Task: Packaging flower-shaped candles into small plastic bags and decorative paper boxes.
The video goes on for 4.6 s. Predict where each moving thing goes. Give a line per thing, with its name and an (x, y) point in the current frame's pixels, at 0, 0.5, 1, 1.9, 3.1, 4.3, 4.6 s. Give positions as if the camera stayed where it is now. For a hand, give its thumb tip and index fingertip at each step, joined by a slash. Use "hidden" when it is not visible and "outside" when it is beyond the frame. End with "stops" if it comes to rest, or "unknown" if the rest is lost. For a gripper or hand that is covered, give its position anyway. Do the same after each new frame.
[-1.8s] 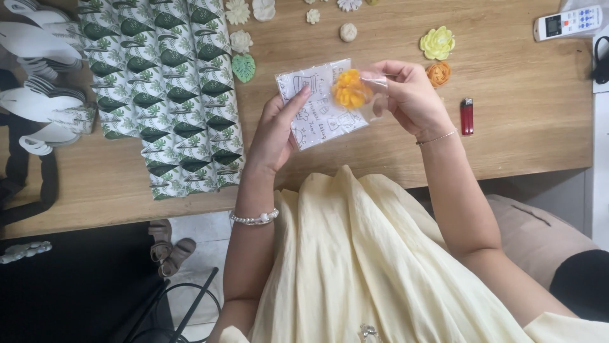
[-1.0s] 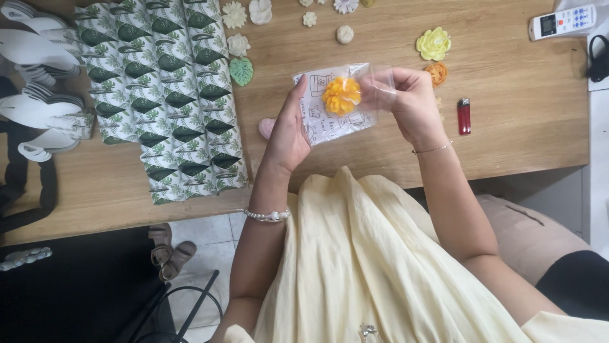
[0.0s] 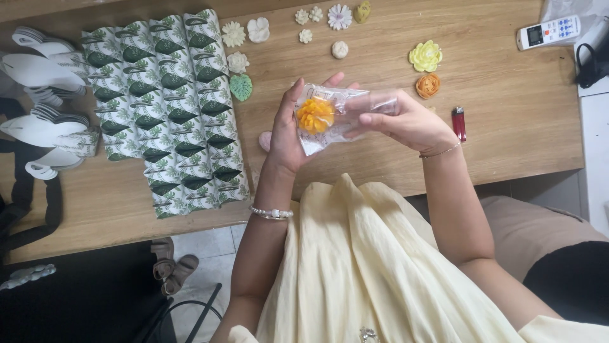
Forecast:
yellow-orange flower candle: (315, 115) (329, 113) (325, 91) (333, 107) (342, 127) (333, 113) (337, 113)
small printed plastic bag: (331, 117) (339, 113) (337, 82) (342, 97) (351, 116) (342, 98) (342, 99)
left hand: (295, 81)/(345, 76) (317, 100)/(325, 96) (320, 92)/(320, 80) (323, 88)/(323, 90) (355, 134)/(336, 78) (320, 94)/(328, 94) (319, 94)/(301, 69)
right hand: (369, 110)/(348, 107) (371, 95)/(353, 95) (384, 77)/(372, 67) (369, 83)/(366, 75) (355, 84)/(352, 74) (351, 114)/(349, 90) (354, 116)/(350, 84)

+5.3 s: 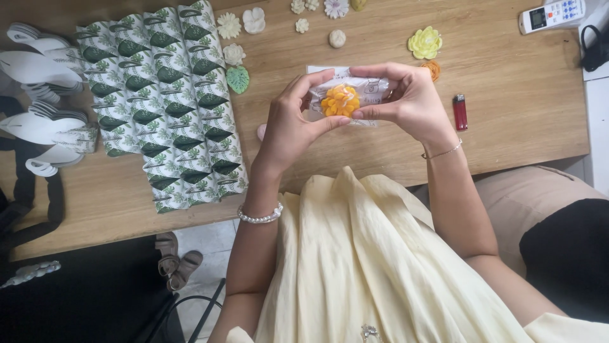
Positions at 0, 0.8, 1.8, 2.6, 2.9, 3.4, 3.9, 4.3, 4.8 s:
yellow-orange flower candle: (340, 101) (332, 101) (309, 85) (310, 86) (300, 93) (142, 136) (91, 151) (121, 151) (108, 157)
small printed plastic bag: (346, 98) (339, 97) (319, 79) (318, 80) (308, 88) (145, 128) (90, 144) (118, 144) (104, 150)
leaf-patterned folding paper box: hidden hidden hidden hidden hidden hidden hidden (21, 125) (64, 121)
stack of flat white box templates: (42, 131) (42, 131) (42, 131) (42, 131) (42, 131) (42, 131) (42, 131) (42, 131) (83, 117)
left hand: (347, 121)/(333, 73) (339, 113)/(322, 87) (319, 92)/(296, 80) (324, 93)/(299, 77) (309, 101)/(287, 83) (144, 145)/(142, 130) (82, 163)/(90, 156) (16, 136)/outside (35, 119)/(19, 114)
right hand: (357, 113)/(352, 72) (348, 106)/(346, 85) unknown

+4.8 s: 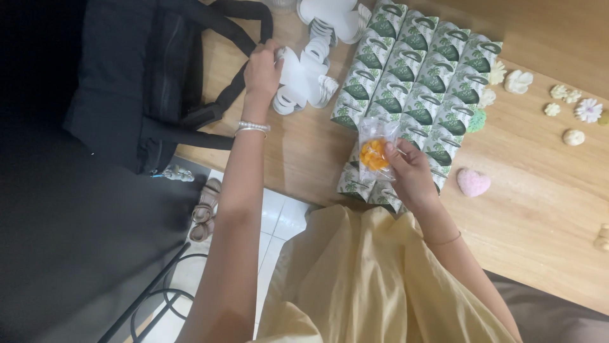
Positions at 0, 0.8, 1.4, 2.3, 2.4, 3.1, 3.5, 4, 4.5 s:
yellow-orange flower candle: (375, 154) (386, 171) (302, 110) (300, 121) (298, 121) stops
small printed plastic bag: (378, 148) (388, 165) (303, 106) (302, 118) (300, 118) stops
leaf-patterned folding paper box: (301, 78) (293, 95) (284, 109) (296, 115) stops
stack of flat white box templates: (303, 80) (292, 95) (290, 112) (298, 114) stops
left hand: (281, 61)/(275, 49) (278, 116)/(262, 90) (277, 83)/(276, 69) (285, 98)/(283, 87) (287, 102)/(284, 90) (285, 96)/(287, 79) (291, 99)/(290, 84) (291, 116)/(295, 91) (297, 112)/(296, 90)
right hand: (390, 146)/(379, 143) (398, 171)/(393, 164) (308, 114)/(317, 106) (303, 122)/(310, 111) (302, 121)/(309, 110) (301, 121)/(308, 108) (302, 121)/(310, 108) (303, 120)/(307, 111) (304, 122)/(309, 105)

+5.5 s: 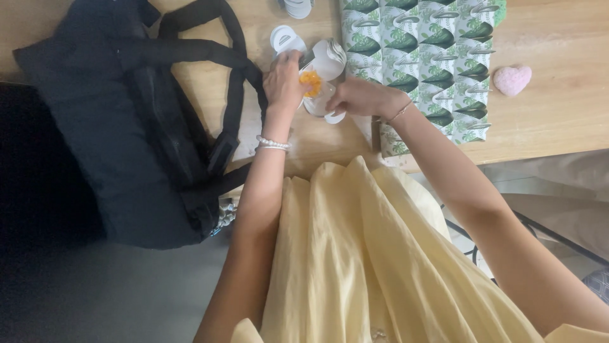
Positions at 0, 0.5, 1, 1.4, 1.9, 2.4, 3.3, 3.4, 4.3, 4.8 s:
yellow-orange flower candle: (310, 84) (309, 80) (306, 86) (299, 91) (302, 89) (302, 86) hidden hidden hidden hidden
left hand: (309, 85)/(300, 56) (301, 83)/(300, 58) (302, 99)/(292, 69) (292, 110)/(281, 90) (284, 101)/(278, 88) (277, 97)/(273, 85) (294, 93)/(289, 82) (298, 90)/(292, 77) (314, 97)/(309, 78) (316, 89)/(313, 80)
right hand: (340, 115)/(326, 110) (328, 89)/(318, 81) (327, 84)/(312, 71) (328, 84)/(313, 75) (328, 86)/(313, 76) (330, 86)/(314, 76) (328, 86)/(315, 80) (323, 84)/(315, 80) (322, 84)/(322, 77) (328, 82)/(327, 79)

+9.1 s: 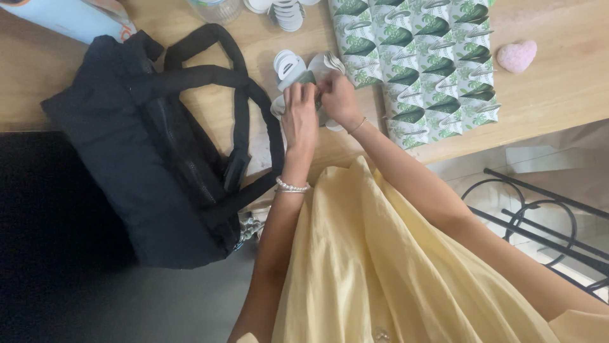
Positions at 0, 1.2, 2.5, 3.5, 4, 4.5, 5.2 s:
leaf-patterned folding paper box: (313, 95) (311, 103) (308, 108) (303, 104) (308, 105) (308, 104) (342, 152)
left hand: (310, 101)/(312, 91) (309, 116)/(300, 101) (297, 106)/(291, 104) (299, 110)/(294, 105) (301, 110)/(296, 108) (301, 109)/(297, 107) (340, 159)/(332, 158)
right hand: (323, 85)/(324, 84) (332, 90)/(329, 81) (327, 85)/(329, 78) (308, 105)/(307, 95) (313, 98)/(308, 94) (310, 100)/(306, 98) (348, 160)/(346, 158)

